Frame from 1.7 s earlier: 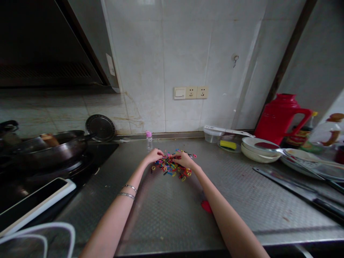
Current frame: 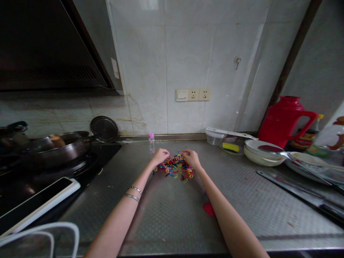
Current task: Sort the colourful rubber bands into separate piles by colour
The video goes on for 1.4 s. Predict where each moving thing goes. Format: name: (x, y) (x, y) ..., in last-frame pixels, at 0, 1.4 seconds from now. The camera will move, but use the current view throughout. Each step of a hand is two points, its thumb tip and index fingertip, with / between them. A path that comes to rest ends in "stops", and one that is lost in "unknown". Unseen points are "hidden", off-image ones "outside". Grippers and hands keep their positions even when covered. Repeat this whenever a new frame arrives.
left hand: (169, 154)/(171, 156) (156, 144)/(154, 141)
right hand: (183, 153)/(182, 153) (194, 142)/(191, 143)

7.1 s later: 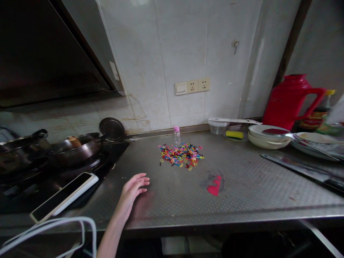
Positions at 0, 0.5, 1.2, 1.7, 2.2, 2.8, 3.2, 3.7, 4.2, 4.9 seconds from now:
left hand: (144, 179)/(145, 175) (156, 161)/(157, 158) (169, 154)/(171, 153) (175, 164)/(175, 164) (173, 165)/(173, 166) (171, 164)/(173, 165) (165, 169)/(166, 170) (164, 169)/(165, 170) (164, 164)/(165, 166) (158, 159)/(159, 161)

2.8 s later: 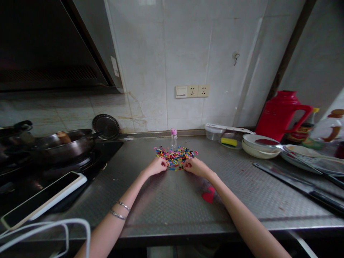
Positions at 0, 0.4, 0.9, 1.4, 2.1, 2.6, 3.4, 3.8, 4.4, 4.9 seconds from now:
left hand: (166, 167)/(167, 169) (159, 172)/(161, 174) (159, 172)/(160, 173) (159, 167)/(160, 169) (153, 162)/(154, 163) (155, 162)/(154, 163) (157, 164)/(156, 166) (172, 171)/(173, 172) (176, 178)/(176, 175) (170, 168)/(171, 167)
right hand: (186, 168)/(185, 169) (184, 165)/(181, 165) (179, 169)/(176, 169) (177, 168)/(177, 170) (178, 170)/(175, 171) (190, 162)/(187, 163) (191, 164)/(187, 166) (193, 165)/(188, 167) (195, 168)/(192, 169) (193, 165)/(192, 168)

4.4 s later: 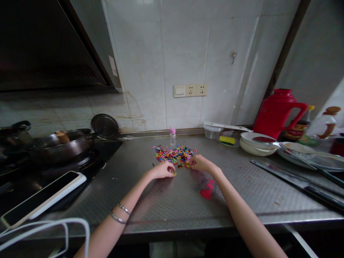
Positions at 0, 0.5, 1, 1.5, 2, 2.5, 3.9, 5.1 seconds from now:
black rubber band: (153, 165) (153, 165) (153, 165) (154, 165) (159, 172) (159, 173) hidden hidden
left hand: (175, 176)/(175, 174) (169, 167)/(170, 165) (151, 164)/(153, 161) (152, 164)/(153, 166) (157, 172)/(158, 173) (159, 165)/(160, 166) (167, 165)/(169, 166) (176, 166)/(179, 166)
right hand: (194, 166)/(191, 168) (192, 163)/(191, 166) (178, 173)/(175, 175) (181, 168)/(178, 170) (188, 161)/(186, 162) (178, 165)/(172, 166) (191, 165)/(188, 167) (197, 161)/(195, 163)

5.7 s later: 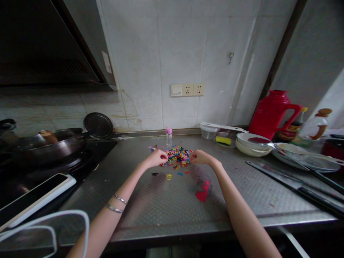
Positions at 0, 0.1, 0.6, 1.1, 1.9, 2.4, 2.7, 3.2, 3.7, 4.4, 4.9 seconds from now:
left hand: (167, 161)/(168, 163) (162, 162)/(163, 164) (150, 176)/(152, 177) (152, 171)/(153, 172) (152, 170)/(153, 172) (153, 169)/(153, 172) (152, 167)/(153, 170) (159, 164)/(159, 164) (158, 163)/(159, 164) (170, 165)/(171, 166) (184, 174)/(187, 175)
right hand: (193, 162)/(191, 163) (193, 163)/(191, 164) (189, 166)/(187, 165) (188, 166)/(186, 165) (189, 167)/(187, 168) (191, 165)/(190, 167) (191, 171)/(190, 172) (190, 163)/(189, 164) (190, 162)/(188, 164) (191, 160)/(189, 161) (191, 163)/(189, 162)

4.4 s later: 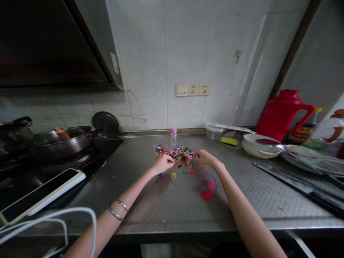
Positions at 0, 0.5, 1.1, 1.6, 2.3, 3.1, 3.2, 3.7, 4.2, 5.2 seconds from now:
left hand: (174, 164)/(175, 165) (189, 174)/(191, 174) (165, 153)/(166, 153) (165, 156)/(166, 157) (168, 163)/(168, 164) (167, 157)/(168, 158) (167, 157)/(169, 158) (173, 158)/(174, 160) (172, 157)/(172, 157) (176, 163)/(176, 164)
right hand: (196, 160)/(194, 161) (196, 163)/(193, 162) (196, 163)/(194, 165) (195, 165)/(192, 165) (181, 168)/(176, 169) (177, 163)/(173, 155) (176, 164)/(173, 154) (173, 161)/(171, 158) (178, 156)/(176, 157) (184, 153)/(183, 154)

